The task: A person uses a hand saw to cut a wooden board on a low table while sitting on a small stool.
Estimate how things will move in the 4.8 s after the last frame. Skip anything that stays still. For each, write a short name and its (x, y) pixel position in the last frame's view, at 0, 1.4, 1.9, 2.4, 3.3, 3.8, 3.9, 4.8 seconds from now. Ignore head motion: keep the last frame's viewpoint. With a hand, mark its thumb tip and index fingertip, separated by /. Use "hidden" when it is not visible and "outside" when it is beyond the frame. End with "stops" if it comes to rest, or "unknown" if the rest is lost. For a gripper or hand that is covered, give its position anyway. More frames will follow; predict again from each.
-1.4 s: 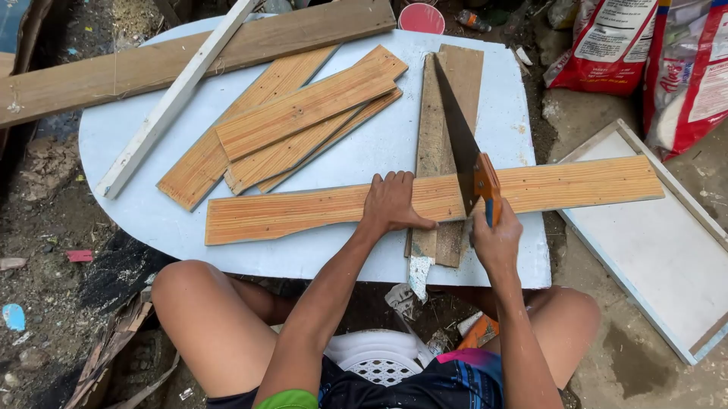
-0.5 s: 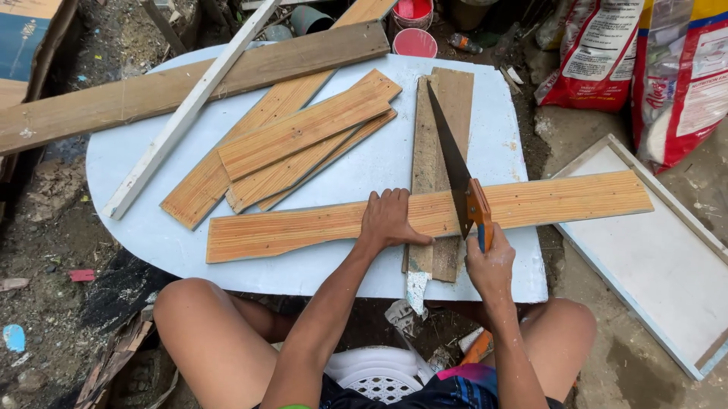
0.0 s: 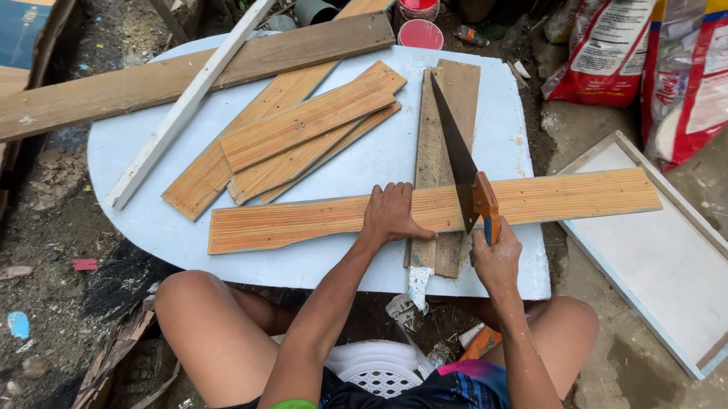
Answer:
hand saw with orange handle: (465, 168) (462, 156) (451, 125) (474, 144) (461, 159) (466, 180) (459, 175) (463, 171)
right hand: (482, 236)/(481, 239) (480, 217)/(479, 219) (465, 182)/(464, 182) (484, 215)/(486, 215) (480, 220)/(477, 220) (480, 255)/(477, 257) (468, 247)/(465, 250) (477, 237)/(476, 243)

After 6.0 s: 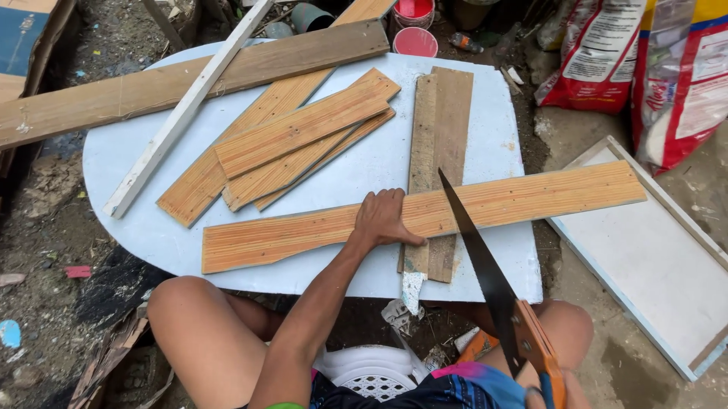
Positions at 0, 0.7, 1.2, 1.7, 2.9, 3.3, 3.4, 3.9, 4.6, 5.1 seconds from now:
hand saw with orange handle: (502, 298) (498, 325) (499, 330) (476, 295) (465, 242) (511, 345) (495, 316) (495, 332) (491, 319) (480, 267)
long pine board with curved notch: (427, 214) (428, 222) (431, 234) stops
left hand: (429, 241)/(399, 208) (424, 251)/(400, 214) (404, 204)/(395, 228) stops
right hand: (541, 362)/(535, 369) (520, 404)/(524, 402) outside/(541, 382) (493, 378)/(501, 338) (473, 318)/(489, 279) outside/(552, 397) (522, 397)/(532, 358) outside/(545, 393) (513, 408)/(532, 364) (502, 351)/(516, 301)

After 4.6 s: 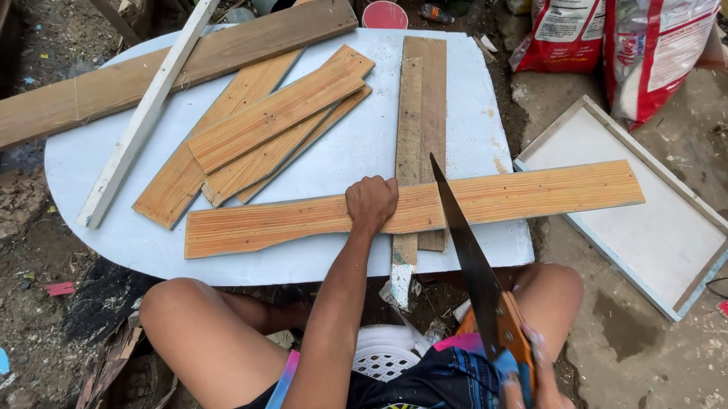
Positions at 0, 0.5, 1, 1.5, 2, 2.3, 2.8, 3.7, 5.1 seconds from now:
hand saw with orange handle: (482, 284) (467, 233) (502, 310) (453, 211) (454, 205) (455, 203) (452, 190) (429, 180) (469, 187)
right hand: (510, 366)/(525, 322) (495, 312)/(505, 262) (541, 386)/(547, 354) (473, 296)/(484, 257) (480, 280)/(487, 234) (473, 284)/(484, 241) (483, 268)/(488, 223) (444, 271)/(442, 236) (471, 266)/(497, 239)

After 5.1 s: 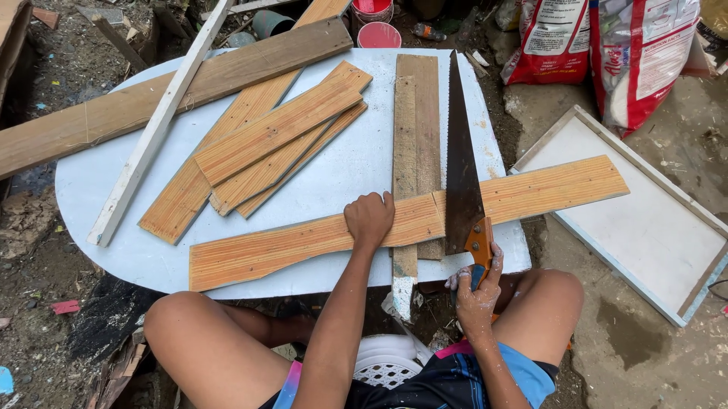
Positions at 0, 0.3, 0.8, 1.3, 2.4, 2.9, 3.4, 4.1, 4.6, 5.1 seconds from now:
hand saw with orange handle: (464, 193) (464, 193) (466, 192) (466, 193) (499, 311) (455, 202) (499, 309) (467, 269) (457, 209) (484, 294)
right hand: (469, 271)/(494, 244) (469, 270)/(494, 244) (469, 268)/(494, 242) (469, 268)/(493, 242) (530, 402)/(542, 349) (471, 277)/(489, 238) (538, 354)/(530, 351) (485, 363)/(499, 323) (483, 276)/(494, 233) (510, 386)/(523, 338)

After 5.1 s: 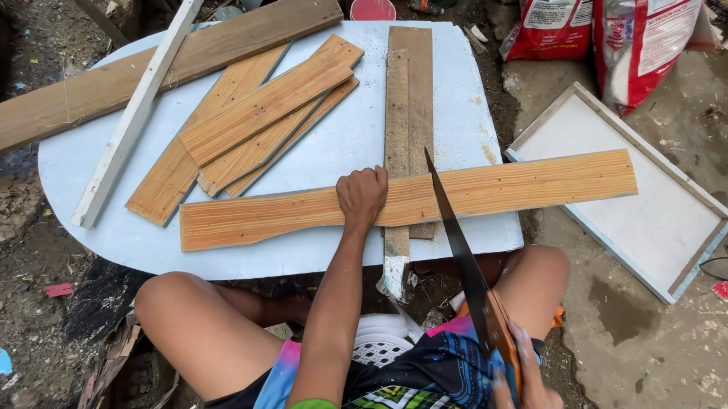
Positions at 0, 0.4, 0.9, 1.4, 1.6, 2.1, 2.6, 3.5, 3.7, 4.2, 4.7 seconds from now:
hand saw with orange handle: (473, 275) (481, 291) (489, 296) (467, 254) (501, 314) (484, 274) (479, 272) (480, 292) (445, 221) (447, 207) (446, 210)
left hand: (375, 169)/(372, 197) (376, 169)/(372, 197) (377, 169)/(373, 193) (374, 168)/(373, 191) (375, 167)/(373, 193) (374, 162)/(375, 191) (375, 164)/(374, 191) (379, 169)/(373, 198) (381, 168)/(374, 198) (397, 166)/(373, 194) (390, 163)/(375, 192)
right hand: (496, 363)/(510, 317) (527, 333)/(517, 328) (525, 390)/(538, 333) (499, 339)/(518, 291) (546, 391)/(562, 350) (517, 353)/(532, 298) (502, 345)/(520, 303) (522, 338)/(521, 324) (468, 297)/(479, 251) (461, 276)/(462, 287) (451, 286)/(451, 293)

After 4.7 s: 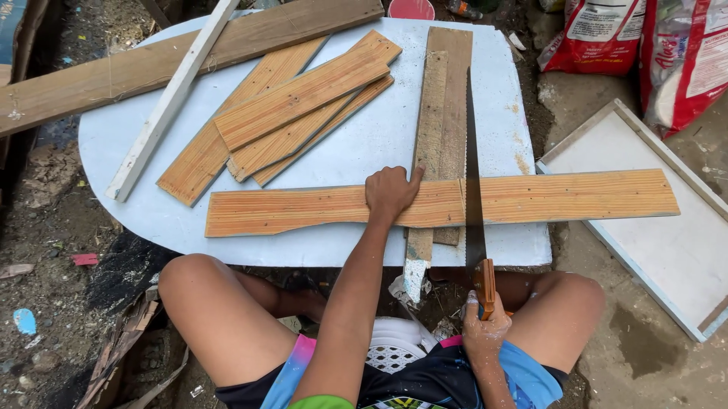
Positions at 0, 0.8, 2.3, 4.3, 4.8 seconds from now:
hand saw with orange handle: (475, 218) (475, 219) (465, 218) (486, 268) (469, 202)
left hand: (422, 165)/(403, 193) (421, 165)/(402, 193) (422, 164)/(403, 192) (406, 237)/(374, 194) (404, 238)/(372, 194)
right hand: (473, 297)/(473, 305) (473, 297)/(472, 299) (460, 292)/(466, 308) (497, 331)/(502, 322) (483, 268)/(482, 268)

